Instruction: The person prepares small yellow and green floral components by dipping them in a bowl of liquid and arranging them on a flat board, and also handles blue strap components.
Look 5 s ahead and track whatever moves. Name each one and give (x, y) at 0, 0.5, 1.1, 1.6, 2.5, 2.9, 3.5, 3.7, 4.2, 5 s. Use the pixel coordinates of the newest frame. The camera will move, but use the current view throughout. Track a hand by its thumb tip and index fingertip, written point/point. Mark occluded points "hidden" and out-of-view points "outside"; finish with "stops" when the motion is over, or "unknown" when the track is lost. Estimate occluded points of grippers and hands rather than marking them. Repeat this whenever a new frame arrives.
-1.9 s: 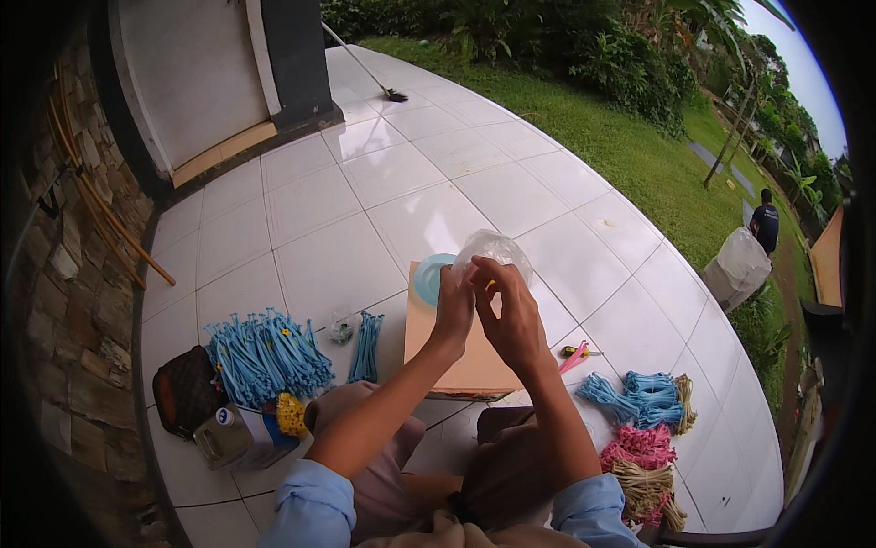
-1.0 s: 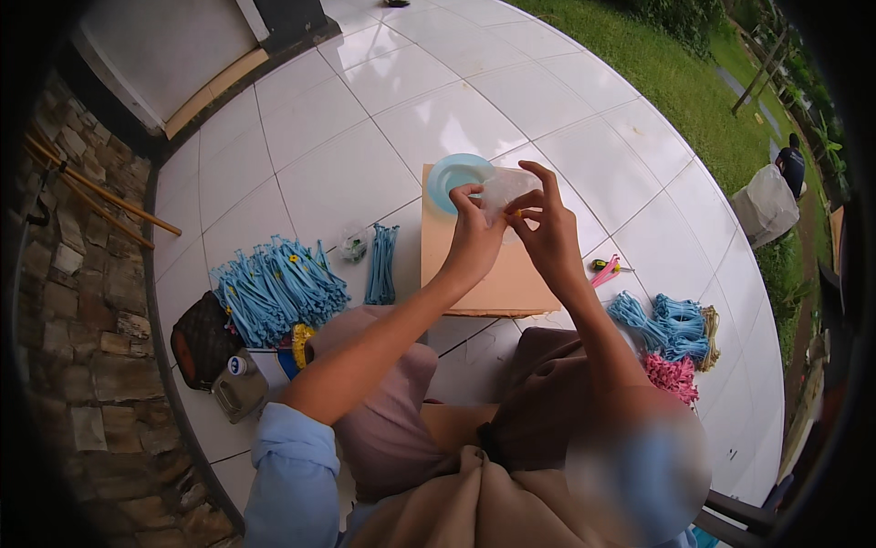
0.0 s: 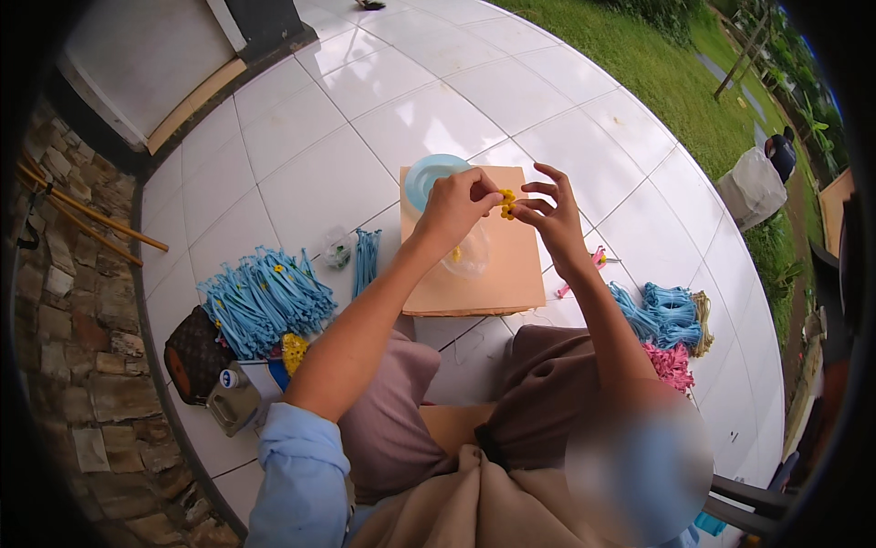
clear plastic bag of yellow flowers: (465, 253) (465, 253) (465, 253) (465, 253) (465, 253) (465, 253) (465, 253) (465, 253) (465, 253) (454, 229)
small yellow flower: (508, 210) (494, 255) stops
small yellow flower: hidden hidden hidden (511, 191) (506, 238) stops
small yellow flower: hidden hidden hidden (491, 187) (503, 191) (508, 192) (497, 193) (489, 224) hidden hidden
left hand: (497, 199)/(489, 196) (475, 202)/(462, 199) (501, 189)/(497, 192) (491, 182)/(486, 184) (492, 189)/(493, 188) (503, 193)/(501, 186) (491, 196)/(489, 189) (481, 219)/(485, 214) (447, 217)/(433, 210) (436, 225)/(445, 202)
right hand: (515, 207)/(533, 169) (503, 233)/(499, 204) (503, 202)/(517, 154) (516, 198)/(526, 167) (499, 198)/(508, 166) (514, 197)/(521, 171) (532, 182)/(550, 177) (519, 215)/(527, 198) (477, 227)/(477, 209) (470, 214)/(479, 194)

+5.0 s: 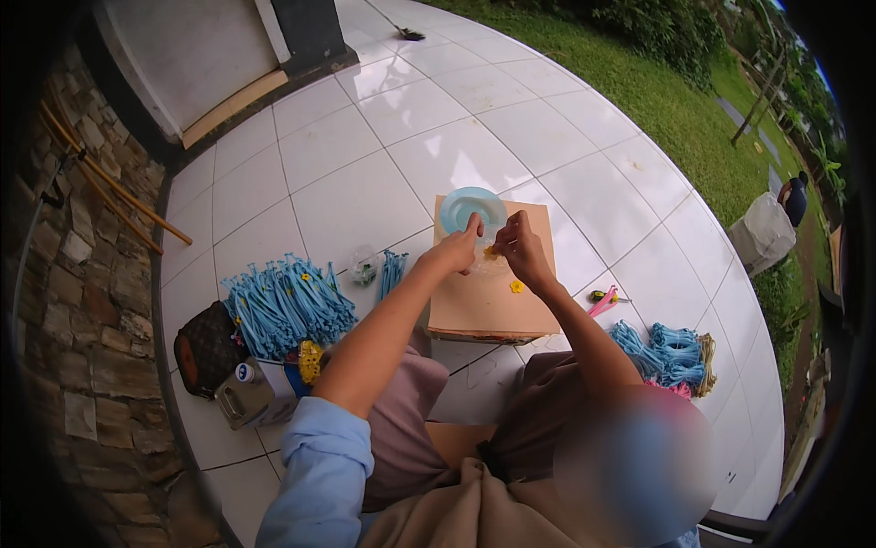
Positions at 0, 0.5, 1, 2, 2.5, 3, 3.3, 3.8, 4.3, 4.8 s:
clear plastic bag of yellow flowers: (486, 256) (493, 249) (486, 245) (490, 245) (501, 234) (495, 237) (487, 238) (458, 239) (355, 293) (360, 299)
small yellow flower: hidden hidden hidden hidden (512, 231) (511, 233) (502, 237) (504, 256) stops
left hand: (466, 253)/(477, 232) (484, 245)/(492, 232) (493, 239)/(493, 236) (499, 239)/(491, 235) (505, 232)/(499, 225) (503, 238)/(493, 233) (490, 240)/(481, 233) (453, 241)/(448, 231) (356, 297)/(347, 285) (364, 277)/(362, 269)
right hand: (499, 245)/(509, 227) (505, 241)/(515, 229) (509, 234)/(513, 229) (500, 236)/(517, 226) (515, 235)/(538, 215) (515, 236)/(538, 212) (511, 238)/(532, 211) (518, 230)/(525, 213) (378, 291)/(383, 267) (378, 280)/(385, 263)

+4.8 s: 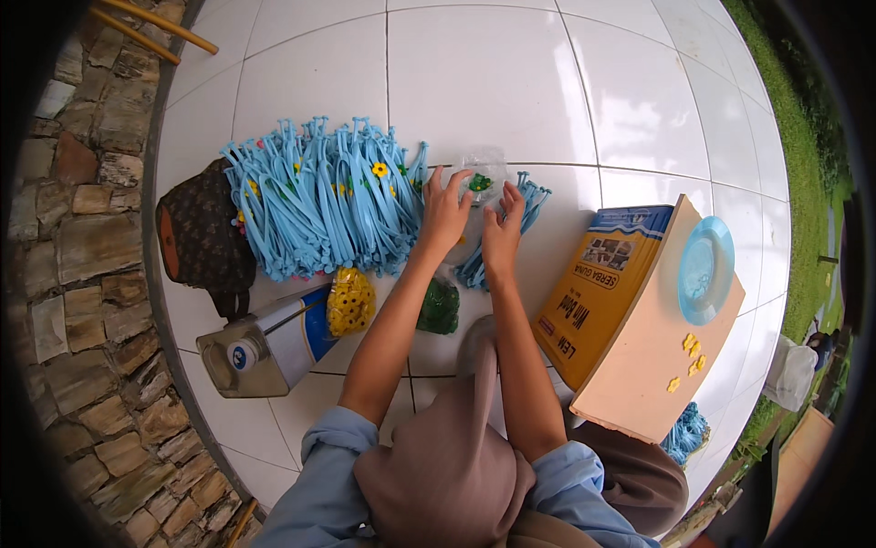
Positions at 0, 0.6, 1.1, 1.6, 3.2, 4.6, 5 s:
clear plastic bag of green pieces: (480, 178) (689, 316) (649, 359) (643, 356) (646, 364) (692, 494) (692, 494)
small green leaf piece: hidden hidden hidden hidden hidden (745, 455) (672, 364)
left hand: (470, 192)/(471, 178) (643, 337)/(656, 304) (624, 337)/(643, 319) (614, 342)/(625, 324) (616, 344)/(637, 337) (739, 450)/(750, 432) (718, 359)/(714, 347)
right hand: (490, 209)/(510, 186) (719, 428)/(779, 430) (668, 375)/(691, 362) (639, 361)/(669, 345) (628, 344)/(661, 325) (746, 446)/(769, 408) (677, 344)/(701, 331)

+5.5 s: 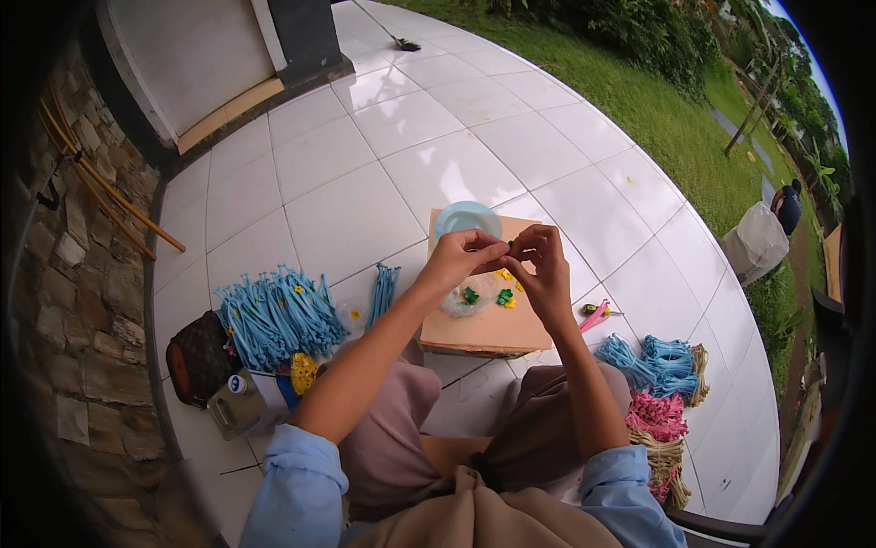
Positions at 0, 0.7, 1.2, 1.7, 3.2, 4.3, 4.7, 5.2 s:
small green leaf piece: hidden hidden hidden (548, 252) (511, 307) stops
small green leaf piece: (511, 247) (521, 255) (528, 252) (546, 253) (505, 281) stops
left hand: (502, 246)/(500, 247) (510, 253)/(512, 252) (519, 248)/(517, 248) (537, 242)/(537, 245) (503, 272)/(502, 267) (454, 299)/(460, 285) (475, 292)/(474, 282) (463, 284)/(457, 248)
right hand: (503, 257)/(523, 235) (525, 261)/(544, 243) (531, 253)/(552, 236) (552, 254)/(575, 242) (517, 288)/(528, 268) (479, 282)/(484, 262) (523, 272)/(534, 253) (481, 282)/(498, 256)

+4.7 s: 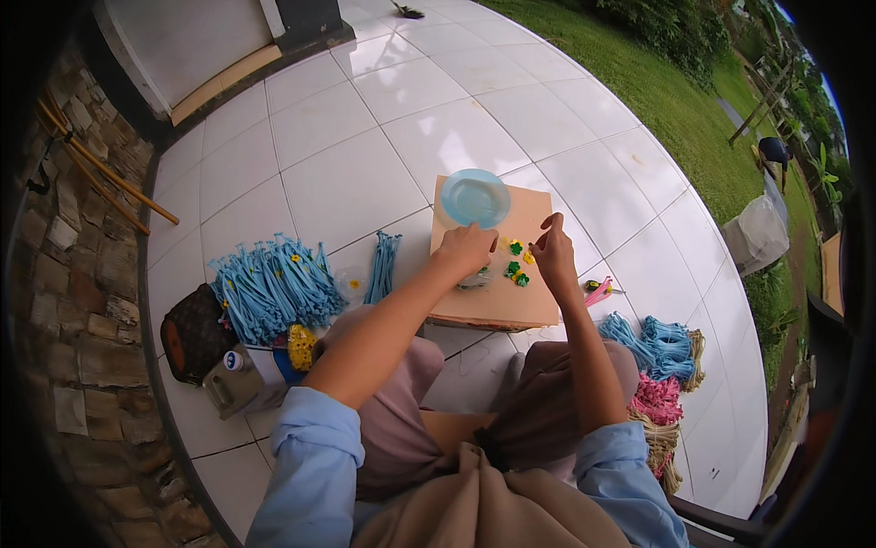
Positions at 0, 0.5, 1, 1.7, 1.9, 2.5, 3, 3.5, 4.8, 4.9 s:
clear plastic bag of green pieces: (474, 274) (468, 269) (335, 228) (349, 254) stops
small green leaf piece: (516, 248) (516, 248) (516, 248) (516, 248) (516, 248) (516, 248) (507, 255) (504, 240) (461, 196) (462, 196)
left hand: (483, 262)/(482, 252) (471, 254)/(466, 216) (338, 241)/(315, 218) (349, 261)/(345, 253) (359, 260)/(360, 262) (496, 236)/(487, 233) (485, 222)/(479, 218) (486, 229)/(487, 220) (457, 193)/(451, 188) (459, 193)/(452, 188)
right hand: (534, 243)/(545, 225) (490, 252)/(508, 225) (356, 232)/(363, 205) (370, 275)/(372, 256) (397, 267)/(392, 258) (511, 253)/(513, 235) (515, 256)/(514, 231) (504, 249)/(510, 223) (497, 206)/(476, 191) (496, 206)/(474, 193)

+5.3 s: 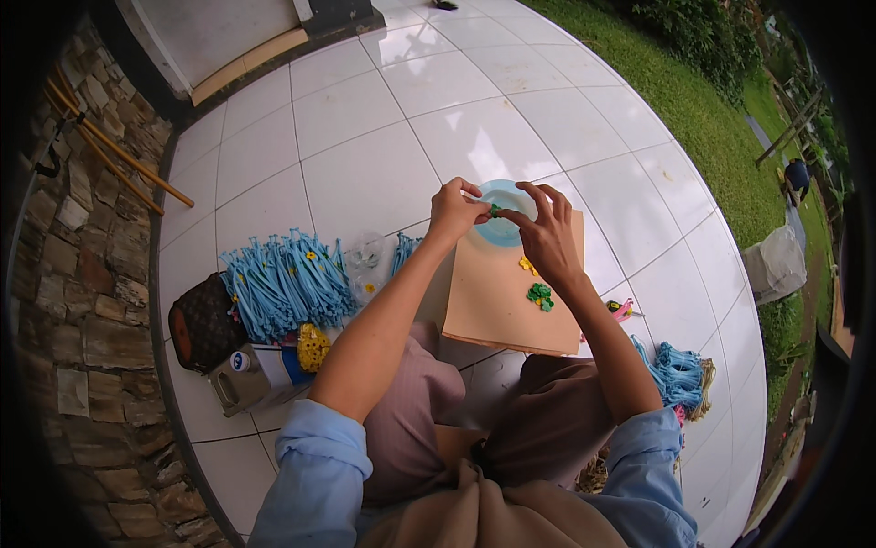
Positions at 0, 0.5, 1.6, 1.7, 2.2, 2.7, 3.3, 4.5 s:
small yellow flower: (524, 262) (523, 262) (496, 232) (496, 232) (500, 218) (499, 219) (482, 261) (483, 263)
small yellow flower: (530, 265) (530, 265) (530, 265) (530, 265) hidden hidden (538, 268) (491, 222)
small green leaf piece: (494, 211) (491, 272) stops
left hand: (489, 206)/(479, 196) (488, 265)/(487, 259) (492, 230)/(488, 224) (491, 229)/(489, 222) (493, 221)/(495, 211) (496, 220)/(497, 211) (472, 256)/(475, 252) (488, 225)/(484, 217)
right hand: (527, 226)/(506, 212) (534, 265)/(538, 247) (528, 233)/(522, 216) (527, 234)/(521, 217) (531, 233)/(509, 215) (534, 234)/(510, 216) (539, 266)/(539, 249) (511, 241)/(514, 221)

